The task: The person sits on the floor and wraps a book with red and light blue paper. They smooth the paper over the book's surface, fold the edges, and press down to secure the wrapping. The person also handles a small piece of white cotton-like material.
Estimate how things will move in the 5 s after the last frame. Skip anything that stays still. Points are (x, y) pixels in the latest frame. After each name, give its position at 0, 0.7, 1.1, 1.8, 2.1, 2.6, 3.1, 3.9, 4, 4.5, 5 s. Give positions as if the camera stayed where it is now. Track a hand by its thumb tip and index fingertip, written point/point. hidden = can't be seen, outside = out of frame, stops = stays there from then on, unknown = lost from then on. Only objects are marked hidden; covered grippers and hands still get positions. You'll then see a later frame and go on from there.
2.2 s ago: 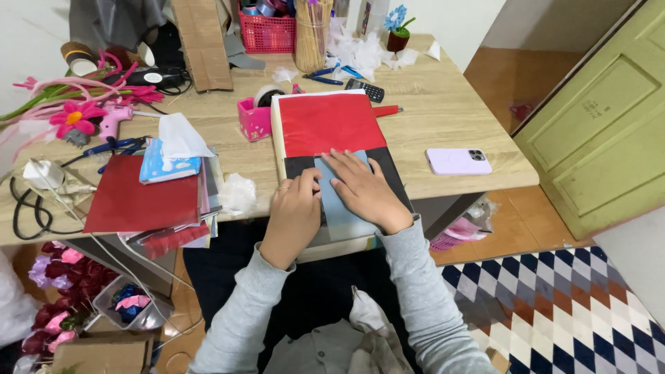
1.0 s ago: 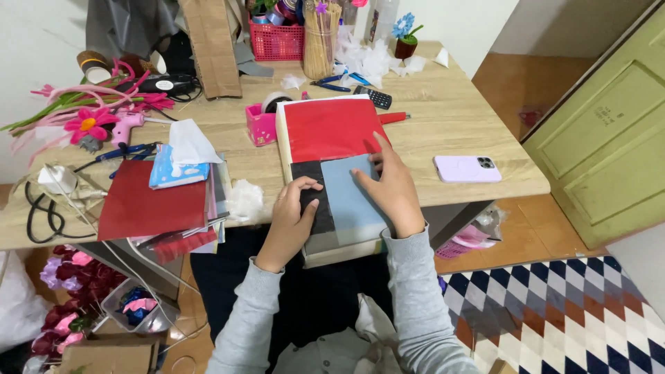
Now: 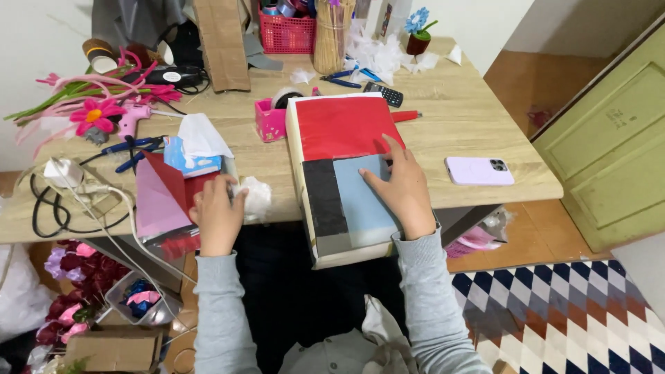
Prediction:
light blue paper sheet: (365, 201) (366, 204) (365, 201) (374, 202) (375, 201) (380, 197) (372, 195) stops
left hand: (244, 194)/(232, 186) (368, 252)/(332, 199) (369, 252)/(334, 206) (371, 252)/(334, 205) (371, 252)/(334, 204) (340, 222)/(352, 216) (347, 215)/(347, 214) (345, 222)/(345, 213) (346, 222)/(344, 214) (340, 214)/(338, 209) (347, 217)/(340, 216)
right hand: (361, 172)/(385, 136) (352, 180)/(369, 141) (361, 180)/(362, 155) (385, 165)/(379, 168) (388, 163)/(382, 167) (389, 159)/(383, 157) (383, 159)/(391, 138) (353, 251)/(356, 224) stops

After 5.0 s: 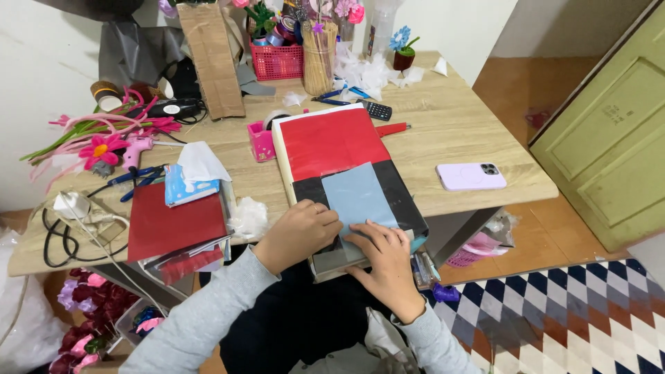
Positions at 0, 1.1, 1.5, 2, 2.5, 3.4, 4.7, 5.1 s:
left hand: (337, 230)/(330, 229) (337, 228)/(336, 225) (341, 229)/(334, 230) (340, 219)/(333, 225) (327, 207)/(332, 213) (324, 191)/(327, 195) (262, 179)/(264, 180) (253, 216)/(248, 211)

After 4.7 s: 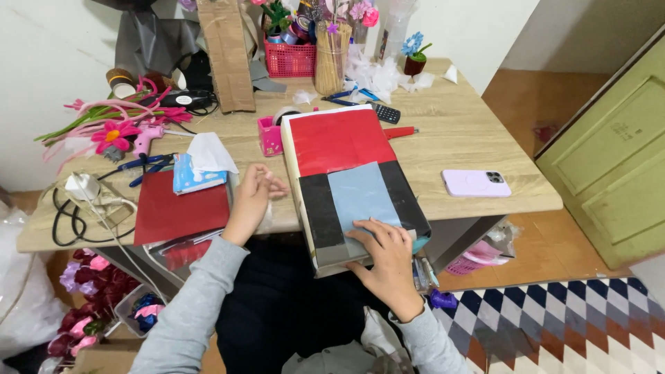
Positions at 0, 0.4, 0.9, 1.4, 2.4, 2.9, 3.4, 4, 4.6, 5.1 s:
light blue paper sheet: (365, 205) (364, 204) (364, 206) (358, 205) (345, 214) (343, 215) (342, 216) (343, 214) stops
left hand: (269, 172)/(272, 173) (258, 209)/(254, 203) (253, 207)/(246, 191) (325, 262)/(332, 239) (392, 199)/(378, 174) (383, 214)/(377, 179) (368, 205)/(369, 188) (372, 204)/(370, 194) (377, 210)/(377, 202) (380, 207)/(384, 205)
right hand: (346, 261)/(348, 234) (348, 260)/(347, 233) (347, 262)/(346, 235) (347, 258)/(345, 238) (373, 259)/(386, 234) (369, 257)/(386, 234) (369, 255)/(385, 235) (372, 252)/(383, 231) stops

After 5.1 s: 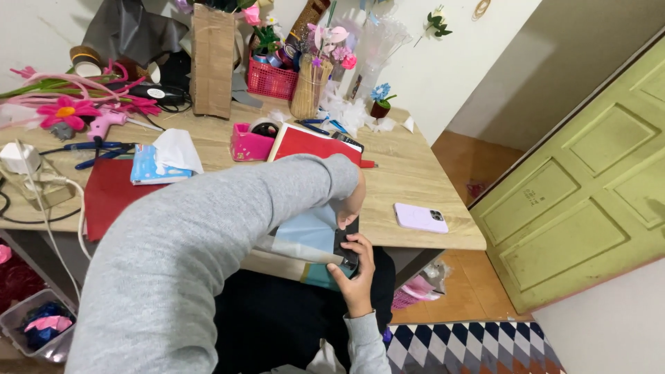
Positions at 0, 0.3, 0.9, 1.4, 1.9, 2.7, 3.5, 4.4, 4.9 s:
left hand: (340, 226)/(342, 226) (340, 226)/(340, 226) (340, 224)/(339, 223) (339, 193)/(356, 187) (292, 259)/(295, 237) (288, 255)/(276, 229) (289, 257)/(269, 232) (285, 245)/(278, 216) (306, 216)/(290, 196)
right hand: (330, 262)/(342, 246) (332, 262)/(343, 246) (330, 262)/(345, 246) (330, 263)/(345, 244) (326, 261)/(344, 246) (327, 260)/(343, 246) (326, 262)/(343, 249) (333, 262)/(343, 243) (350, 254)/(354, 241)

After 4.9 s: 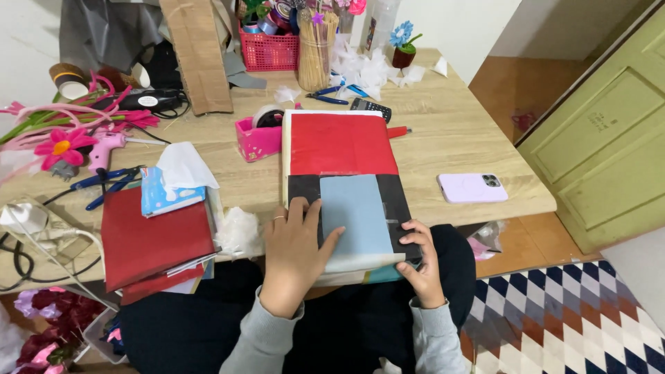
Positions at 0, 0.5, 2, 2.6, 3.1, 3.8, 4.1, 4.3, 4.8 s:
light blue paper sheet: (354, 218) (354, 218) (354, 218) (354, 218) (360, 218) (360, 216) (361, 220) (359, 230) (362, 244)
left hand: (339, 228)/(316, 204) (344, 228)/(328, 209) (354, 229)/(328, 194) (350, 231)/(328, 200) (336, 234)/(333, 195) (345, 232)/(344, 217) (348, 235)/(345, 217) (347, 237)/(348, 235) (328, 257)/(326, 245)
right hand: (399, 262)/(401, 243) (396, 260)/(405, 245) (450, 274)/(443, 262) (371, 285)/(373, 212) (369, 284)/(382, 204) (368, 283)/(395, 197) (369, 286)/(392, 206) (366, 290)/(384, 217) (380, 250)/(415, 271)

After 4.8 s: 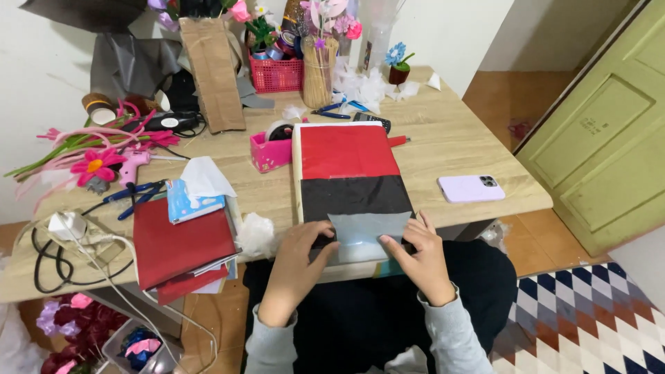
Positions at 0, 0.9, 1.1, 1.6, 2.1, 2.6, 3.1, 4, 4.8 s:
light blue paper sheet: (367, 235) (391, 280) (393, 280) (373, 222) (368, 206) (361, 207) stops
left hand: (337, 243)/(335, 234) (324, 251)/(333, 240) (322, 251)/(331, 242) (323, 249)/(325, 253) stops
right hand: (383, 237)/(415, 253) (409, 260)/(380, 243) (397, 254)/(382, 244) (384, 227)/(421, 188) (330, 246)/(332, 246) (331, 246)/(332, 247) (348, 236)/(341, 239) (336, 246)/(333, 243) (333, 242)/(340, 243)

